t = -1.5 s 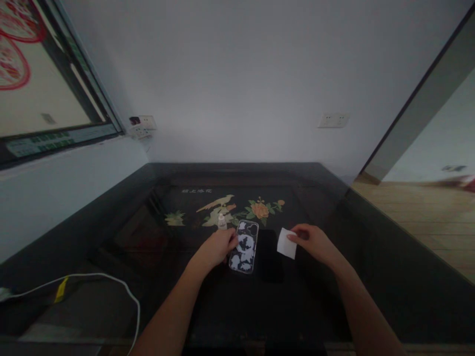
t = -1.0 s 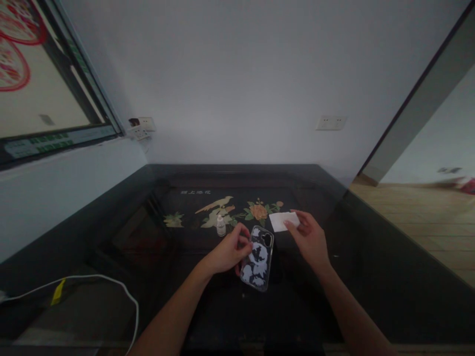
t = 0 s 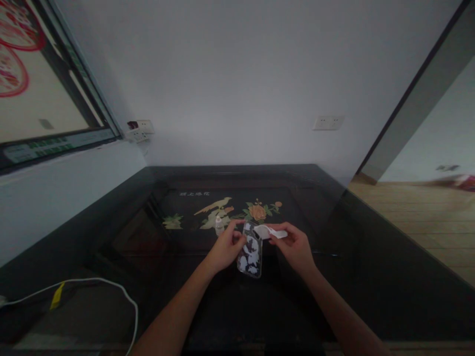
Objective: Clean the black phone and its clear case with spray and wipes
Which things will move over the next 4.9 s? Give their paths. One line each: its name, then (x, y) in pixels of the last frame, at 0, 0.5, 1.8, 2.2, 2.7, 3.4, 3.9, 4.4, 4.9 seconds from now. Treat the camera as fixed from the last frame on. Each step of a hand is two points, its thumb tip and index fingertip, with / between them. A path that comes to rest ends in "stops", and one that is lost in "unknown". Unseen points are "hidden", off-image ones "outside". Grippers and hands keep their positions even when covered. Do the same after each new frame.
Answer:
white folded wipe: (270, 232) (260, 239) (277, 222) (258, 237) (247, 277) (273, 231) (251, 266) (270, 232) (272, 229)
left hand: (248, 236)/(246, 224) (248, 236)/(247, 222) (243, 226)/(259, 241) (244, 227)/(260, 237) (241, 225)/(258, 233) (245, 227)/(260, 234) (241, 225)/(255, 234) (251, 234)/(242, 225) (251, 240)/(235, 232)
right hand: (268, 236)/(270, 233) (262, 245)/(256, 238) (280, 224)/(280, 223) (263, 245)/(256, 240) (251, 285)/(249, 279) (270, 233)/(271, 230) (253, 276)/(249, 269) (269, 233)/(270, 233) (271, 228)/(273, 229)

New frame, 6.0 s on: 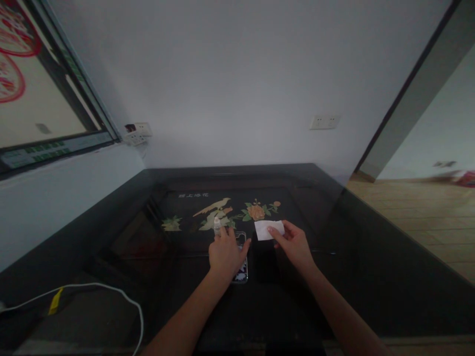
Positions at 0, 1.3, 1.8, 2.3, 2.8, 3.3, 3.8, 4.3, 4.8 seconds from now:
black smartphone: (266, 258) (266, 258) (266, 257) (256, 256) (259, 251) (263, 251) (265, 253) (259, 246) (260, 246)
white folded wipe: (269, 229) (282, 222) (282, 222) (282, 222) (283, 222) (285, 221) (267, 230) (261, 273) (281, 222)
left hand: (248, 238)/(234, 235) (278, 246)/(257, 234) (278, 242)/(257, 231) (268, 229)/(262, 235) (263, 226)/(266, 232) (251, 221)/(273, 232) (255, 223)/(277, 233) (244, 219)/(268, 227) (249, 220)/(271, 227)
right hand: (269, 230)/(270, 228) (282, 221)/(283, 222) (282, 220)/(283, 222) (282, 220)/(283, 221) (282, 220)/(283, 221) (285, 218)/(285, 218) (272, 237)/(267, 233) (261, 275)/(262, 275) (282, 222)/(282, 220)

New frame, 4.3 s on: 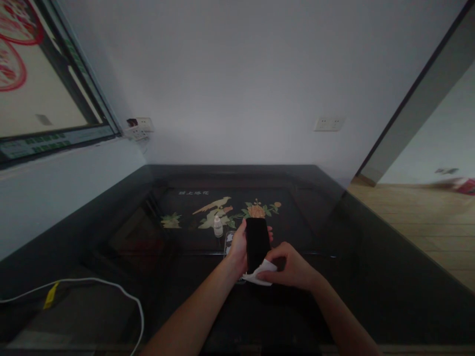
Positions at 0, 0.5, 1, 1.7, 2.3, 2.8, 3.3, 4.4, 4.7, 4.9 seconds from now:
white folded wipe: (260, 274) (281, 223) (262, 241) (274, 236) (257, 251) (277, 234) (281, 226) (256, 272) (274, 230) (289, 219)
left hand: (244, 218)/(268, 227) (249, 220)/(271, 227) (249, 220)/(269, 227) (249, 220)/(271, 227) (246, 218)/(267, 225) (253, 220)/(264, 226) (253, 220)/(266, 231) (240, 216)/(259, 222) (244, 217)/(264, 227) (250, 219)/(271, 231)
right hand: (260, 276)/(261, 276) (282, 224)/(282, 221) (263, 247)/(259, 243) (273, 232)/(272, 231) (259, 258)/(255, 254) (278, 230)/(276, 232) (284, 222)/(285, 223) (258, 276)/(253, 272) (276, 232)/(275, 228) (291, 223)/(291, 216)

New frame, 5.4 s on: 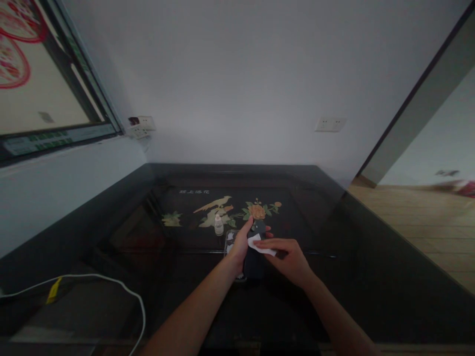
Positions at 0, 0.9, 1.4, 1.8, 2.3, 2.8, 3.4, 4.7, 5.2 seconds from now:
black smartphone: (255, 250) (256, 240) (257, 238) (259, 240) (254, 236) (258, 240) (253, 237) (260, 249) (260, 252)
white folded wipe: (260, 244) (277, 236) (281, 230) (279, 245) (275, 266) (279, 246) (267, 268) (293, 245) (298, 242)
left hand: (252, 218)/(270, 227) (248, 215)/(261, 226) (249, 216)/(260, 224) (249, 217)/(260, 228) (243, 213)/(254, 220) (249, 215)/(258, 221) (243, 212)/(253, 220) (259, 220)/(257, 229) (262, 231)/(254, 232)
right hand: (264, 254)/(256, 246) (278, 236)/(278, 235) (280, 234)/(282, 234) (274, 252)/(275, 248) (271, 277)/(268, 274) (277, 253)/(276, 248) (266, 276)/(262, 273) (286, 254)/(279, 251) (255, 251)/(257, 255)

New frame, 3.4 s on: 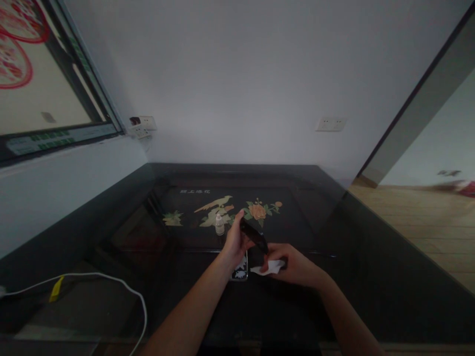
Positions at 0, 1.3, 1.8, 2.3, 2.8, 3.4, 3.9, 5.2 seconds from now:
clear patterned phone case: (238, 259) (238, 259) (238, 259) (238, 259) (237, 255) (257, 249) (260, 252) (255, 244)
black smartphone: (254, 236) (261, 249) (261, 251) (268, 248) (265, 246) (265, 247) (261, 251) (256, 243)
white folded wipe: (268, 267) (294, 245) (298, 243) stops
left hand: (243, 212)/(253, 219) (259, 220)/(257, 229) (263, 230)/(255, 231) (254, 225)/(248, 236) (233, 245)/(226, 251) (254, 235)/(243, 231) (251, 236)/(250, 237) (246, 231)/(243, 233)
right hand: (266, 275)/(262, 272) (286, 253)/(280, 250) (255, 251)/(257, 254) (267, 241)/(266, 245) (264, 238)/(263, 243) (265, 241)/(261, 243) (265, 240)/(259, 244) (259, 235)/(253, 239)

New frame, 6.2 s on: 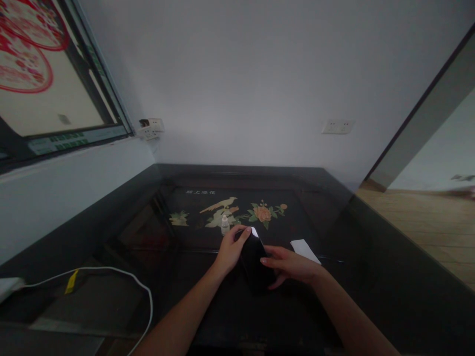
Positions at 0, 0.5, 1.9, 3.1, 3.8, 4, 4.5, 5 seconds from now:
clear patterned phone case: (256, 260) (256, 263) (257, 241) (262, 248) (261, 249) (260, 253) (261, 259) (261, 259)
black smartphone: (257, 260) (257, 263) (257, 240) (262, 248) (262, 249) (261, 253) (261, 259) (261, 259)
left hand: (250, 228)/(251, 232) (250, 230)/(252, 233) (254, 232)/(250, 236) (259, 266)/(256, 254) (253, 237)/(249, 242) (252, 237)/(249, 234) (253, 242)/(251, 233) (250, 245)/(250, 233)
right hand: (263, 263)/(251, 252) (267, 271)/(255, 271) (266, 258)/(256, 252) (266, 248)/(258, 244) (263, 250)/(258, 245) (263, 254)/(257, 248) (263, 243)/(264, 244) (264, 241)/(264, 236)

